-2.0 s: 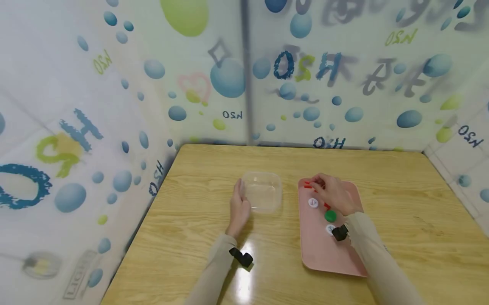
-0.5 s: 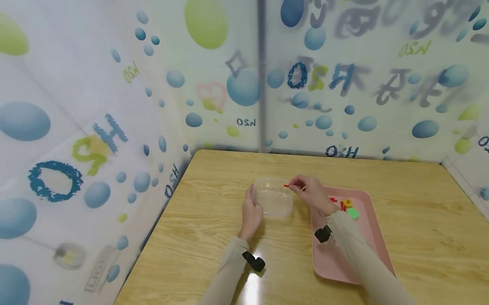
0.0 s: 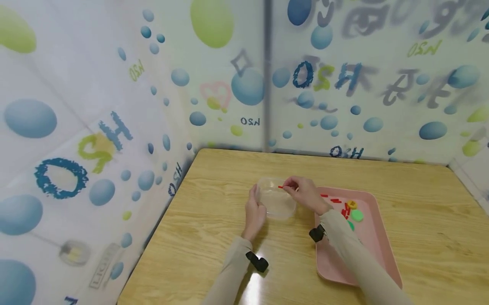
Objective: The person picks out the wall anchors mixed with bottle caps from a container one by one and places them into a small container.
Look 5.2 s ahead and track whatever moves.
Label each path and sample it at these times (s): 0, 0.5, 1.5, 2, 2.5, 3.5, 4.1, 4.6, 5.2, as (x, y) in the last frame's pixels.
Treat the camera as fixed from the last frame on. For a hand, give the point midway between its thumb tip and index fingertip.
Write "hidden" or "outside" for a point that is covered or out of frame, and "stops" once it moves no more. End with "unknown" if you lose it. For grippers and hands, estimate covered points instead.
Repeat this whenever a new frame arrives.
red wall anchor: (281, 187) (272, 188) (269, 194) stops
right hand: (280, 188) (271, 188) (288, 183) (300, 181) (320, 186) (337, 195) (335, 200) (336, 200) (334, 195)

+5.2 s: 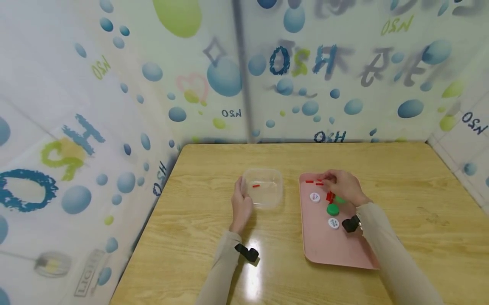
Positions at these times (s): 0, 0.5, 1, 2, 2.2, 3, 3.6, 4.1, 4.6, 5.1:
red wall anchor: (319, 180) (308, 176) (297, 175) (275, 176) (269, 177) (258, 181) (259, 193) stops
right hand: (318, 182) (306, 179) (295, 177) (273, 178) (266, 179) (255, 182) (265, 178) (281, 177) (294, 175) (306, 177)

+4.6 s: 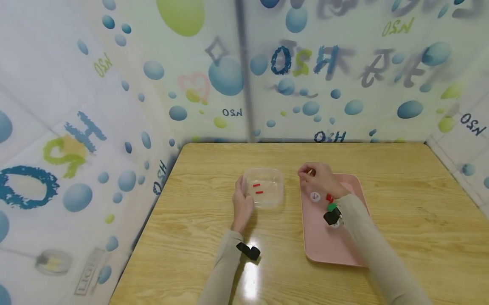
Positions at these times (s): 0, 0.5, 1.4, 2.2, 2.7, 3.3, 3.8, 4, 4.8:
red wall anchor: (319, 183) (319, 183) (319, 183) (321, 184) (320, 183) (311, 177) (298, 172) (292, 173) (270, 176)
right hand: (295, 174) (306, 177) (315, 181) (318, 187) (317, 186) (308, 178) (295, 174) (289, 175) (268, 177)

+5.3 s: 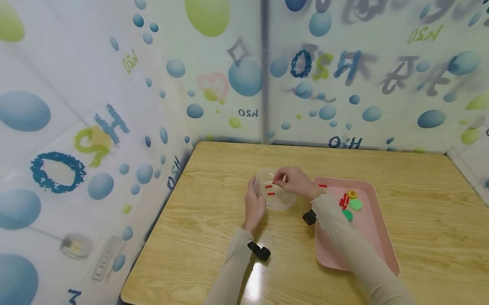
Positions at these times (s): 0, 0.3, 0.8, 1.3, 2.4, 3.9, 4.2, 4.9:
red wall anchor: (275, 182) (276, 196) stops
right hand: (271, 183) (271, 183) (289, 176) (303, 176) (318, 184) (326, 193) (326, 193) (324, 188)

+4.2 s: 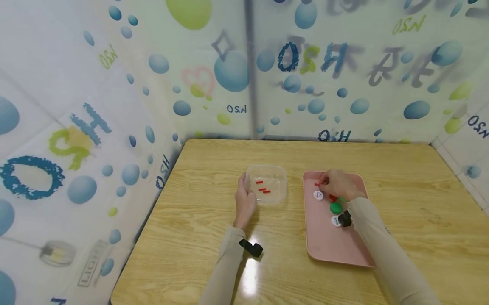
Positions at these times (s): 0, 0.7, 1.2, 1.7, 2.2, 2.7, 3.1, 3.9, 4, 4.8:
red wall anchor: (317, 185) (315, 180) (308, 177) (296, 173) (283, 173) (274, 175) (268, 178) (268, 185) stops
right hand: (315, 188) (313, 182) (306, 179) (295, 175) (282, 176) (273, 178) (266, 180) (274, 177) (277, 176) (295, 175)

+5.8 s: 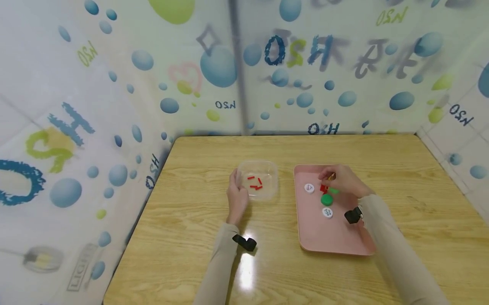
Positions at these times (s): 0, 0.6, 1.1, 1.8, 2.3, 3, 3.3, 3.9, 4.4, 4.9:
red wall anchor: (323, 188) (323, 188) (317, 185) (313, 175) (304, 169) (287, 168) (283, 169) (267, 168) (258, 172) (260, 184)
right hand: (317, 182) (317, 184) (314, 186) (312, 178) (303, 171) (287, 169) (282, 170) (267, 170) (257, 173) (257, 175)

